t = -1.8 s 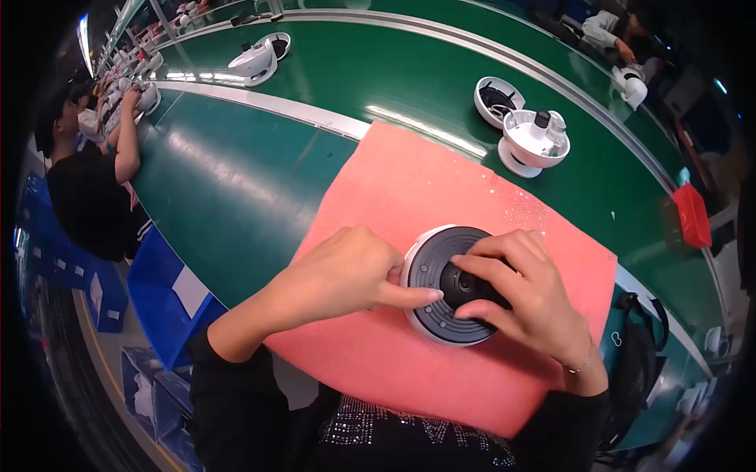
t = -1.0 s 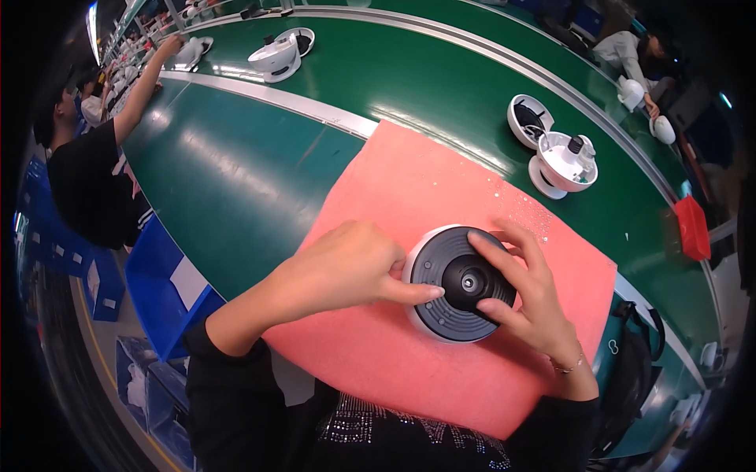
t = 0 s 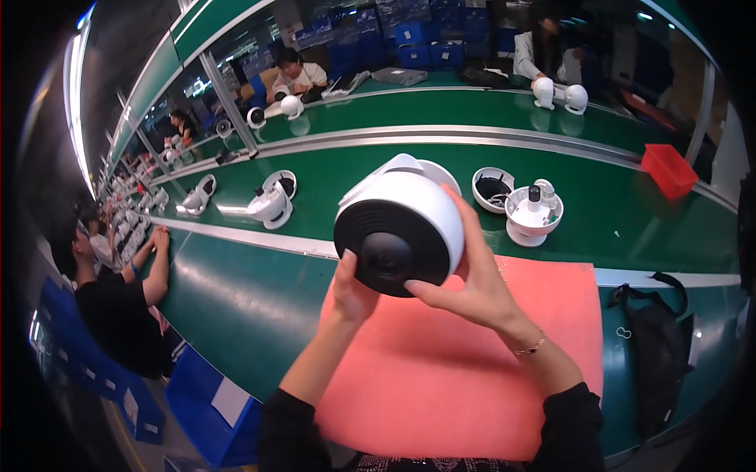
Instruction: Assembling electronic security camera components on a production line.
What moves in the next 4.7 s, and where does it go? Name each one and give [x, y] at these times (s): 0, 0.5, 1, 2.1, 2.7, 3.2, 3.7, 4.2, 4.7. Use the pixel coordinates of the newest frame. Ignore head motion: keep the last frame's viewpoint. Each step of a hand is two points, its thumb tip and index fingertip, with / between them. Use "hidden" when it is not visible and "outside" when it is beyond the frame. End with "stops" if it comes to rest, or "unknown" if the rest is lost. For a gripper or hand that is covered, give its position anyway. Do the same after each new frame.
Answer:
white dome camera with black face: [398, 227] [474, 175] [480, 179] [545, 238] stops
white dome camera with black face: [527, 208] [527, 208] [569, 199] [386, 300] [379, 311] [383, 297] [401, 296] [374, 300] [399, 304]
left hand: [346, 254]/[370, 220] [430, 188]/[441, 177] [467, 168]/[457, 180] [328, 339]/[350, 319] [321, 349]/[359, 338] [377, 337]/[359, 315] [399, 341]/[385, 316] [367, 350]/[363, 326] [391, 349]/[391, 326]
right hand: [415, 290]/[445, 188] [481, 209]/[496, 155] [570, 199]/[562, 216] [424, 262]/[414, 272] [374, 369]/[342, 357] [415, 319]/[400, 280] [440, 318]/[435, 290] [415, 343]/[409, 301] [427, 340]/[433, 311]

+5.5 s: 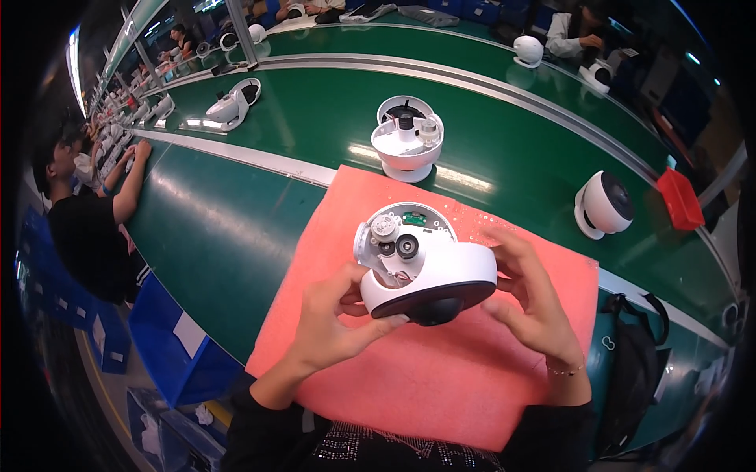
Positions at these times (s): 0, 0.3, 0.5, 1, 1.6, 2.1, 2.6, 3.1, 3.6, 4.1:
white dome camera with black face: [421, 264] [429, 266] [434, 248] [430, 313] [414, 334] [403, 336] [399, 333] [400, 333] [390, 329] [404, 325]
left hand: [399, 321]/[380, 284] [408, 303]/[393, 265] [377, 269]/[354, 211] [365, 332]/[388, 273] [375, 370]/[360, 335] [363, 358]/[336, 342] [359, 347]/[330, 338] [363, 350]/[338, 341] [355, 340]/[328, 333] [360, 334]/[342, 323]
right hand: [479, 317]/[483, 239] [482, 275]/[478, 234] [504, 239]/[477, 232] [492, 301]/[470, 260] [446, 337]/[447, 297] [413, 313]/[440, 316] [412, 300]/[445, 309] [416, 297]/[443, 303] [396, 318]/[412, 283] [409, 305]/[419, 261]

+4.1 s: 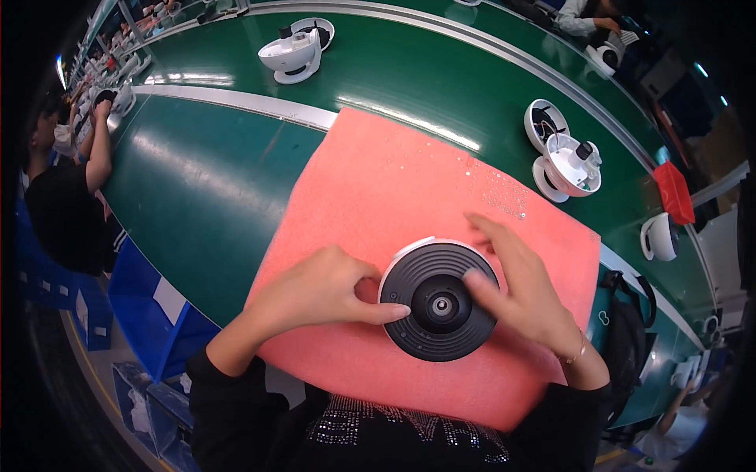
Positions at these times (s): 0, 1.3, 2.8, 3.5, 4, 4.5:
white dome camera with black face: [438, 300] [575, 76] [582, 132] stops
white dome camera with black face: [566, 157] [566, 157] [616, 185] [391, 228] [409, 287] [461, 262]
left hand: [387, 313]/[359, 298] [532, 34]/[544, 44] [577, 100]/[553, 96] [354, 246]/[415, 247] [292, 299]/[364, 302] [398, 305]/[403, 266]
right hand: [465, 278]/[473, 222] [638, 141]/[664, 86] [675, 205]/[668, 212] [557, 212]/[522, 194] [421, 400]/[447, 359] [550, 307]/[540, 233]

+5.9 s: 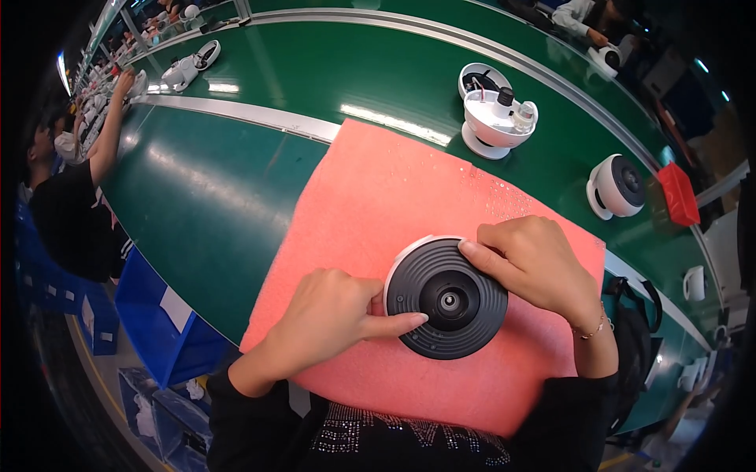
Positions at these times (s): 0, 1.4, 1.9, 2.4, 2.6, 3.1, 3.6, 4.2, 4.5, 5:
white dome camera with black face: [446, 296] hidden hidden [621, 103] [655, 218] stops
white dome camera with black face: [496, 114] [496, 114] [496, 114] [496, 114] [496, 114] [729, 148] [436, 176] [368, 269] [392, 271] [395, 255]
left hand: [415, 323]/[370, 314] [478, 294]/[460, 157] [493, 53]/[514, 60] [516, 134]/[517, 135] [508, 140]/[513, 145] [521, 124]/[527, 131] [305, 189]/[397, 186] [250, 307]/[308, 287] [263, 333]/[324, 290] [385, 345]/[381, 295]
right hand: [464, 254]/[501, 261] [564, 328]/[611, 139] [608, 136]/[628, 76] [575, 114]/[555, 120] [597, 143]/[581, 153] [665, 156]/[661, 163] [554, 145]/[517, 141] [379, 350]/[363, 259] [358, 397]/[312, 363] [449, 348]/[466, 288]

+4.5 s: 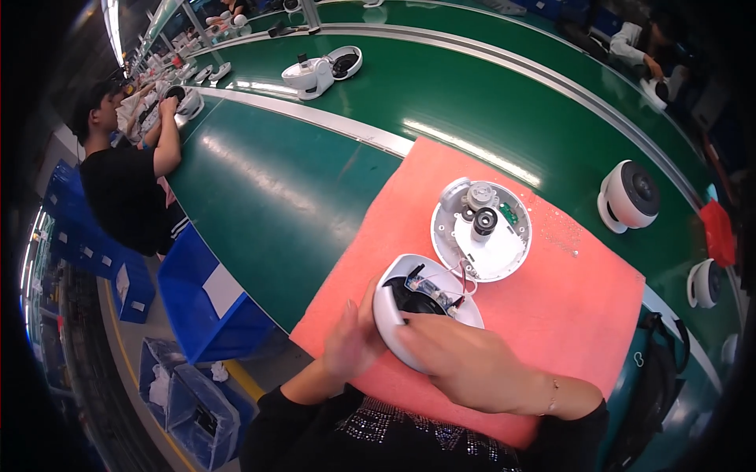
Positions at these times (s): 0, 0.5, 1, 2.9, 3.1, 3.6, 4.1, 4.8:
white dome camera with black face: [458, 265] [470, 252] [488, 254] [482, 256] [483, 257] [480, 252] [478, 245] [479, 251]
left hand: [349, 300]/[401, 274] [452, 324]/[454, 278] [481, 320]/[491, 285] [473, 328]/[463, 293] [468, 330]/[465, 293] [459, 319]/[466, 287] [459, 310]/[454, 270] [467, 323]/[454, 285]
right hand: [424, 367]/[395, 325] [506, 332]/[525, 276] [532, 314]/[552, 278] [511, 347]/[552, 274] [535, 338]/[549, 286] [528, 329]/[535, 290] [527, 293]/[526, 264] [520, 299]/[534, 254]

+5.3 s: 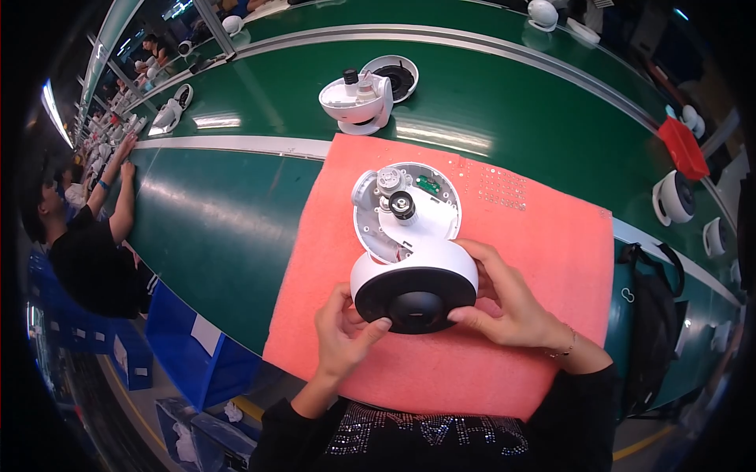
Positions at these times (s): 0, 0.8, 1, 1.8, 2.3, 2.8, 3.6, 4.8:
white dome camera with black face: [411, 248] [438, 245] [443, 243] [429, 240] [413, 231] [409, 241] [401, 237] [373, 249]
white dome camera with black face: [364, 96] [364, 96] [364, 96] [364, 96] [364, 96] [364, 96] [364, 96] [582, 278]
left hand: [391, 320]/[369, 291] [401, 311]/[379, 278] [407, 310]/[384, 269] [412, 322]/[393, 291] [399, 313]/[387, 285] [396, 315]/[379, 278] [385, 313]/[360, 261] [423, 300]/[500, 314]
right hand: [449, 327]/[450, 244] [453, 330]/[472, 221] [456, 324]/[481, 219] [471, 325]/[470, 277] [447, 317]/[447, 278] [429, 315]/[434, 294] [461, 257]/[452, 226] [677, 285]/[638, 224]

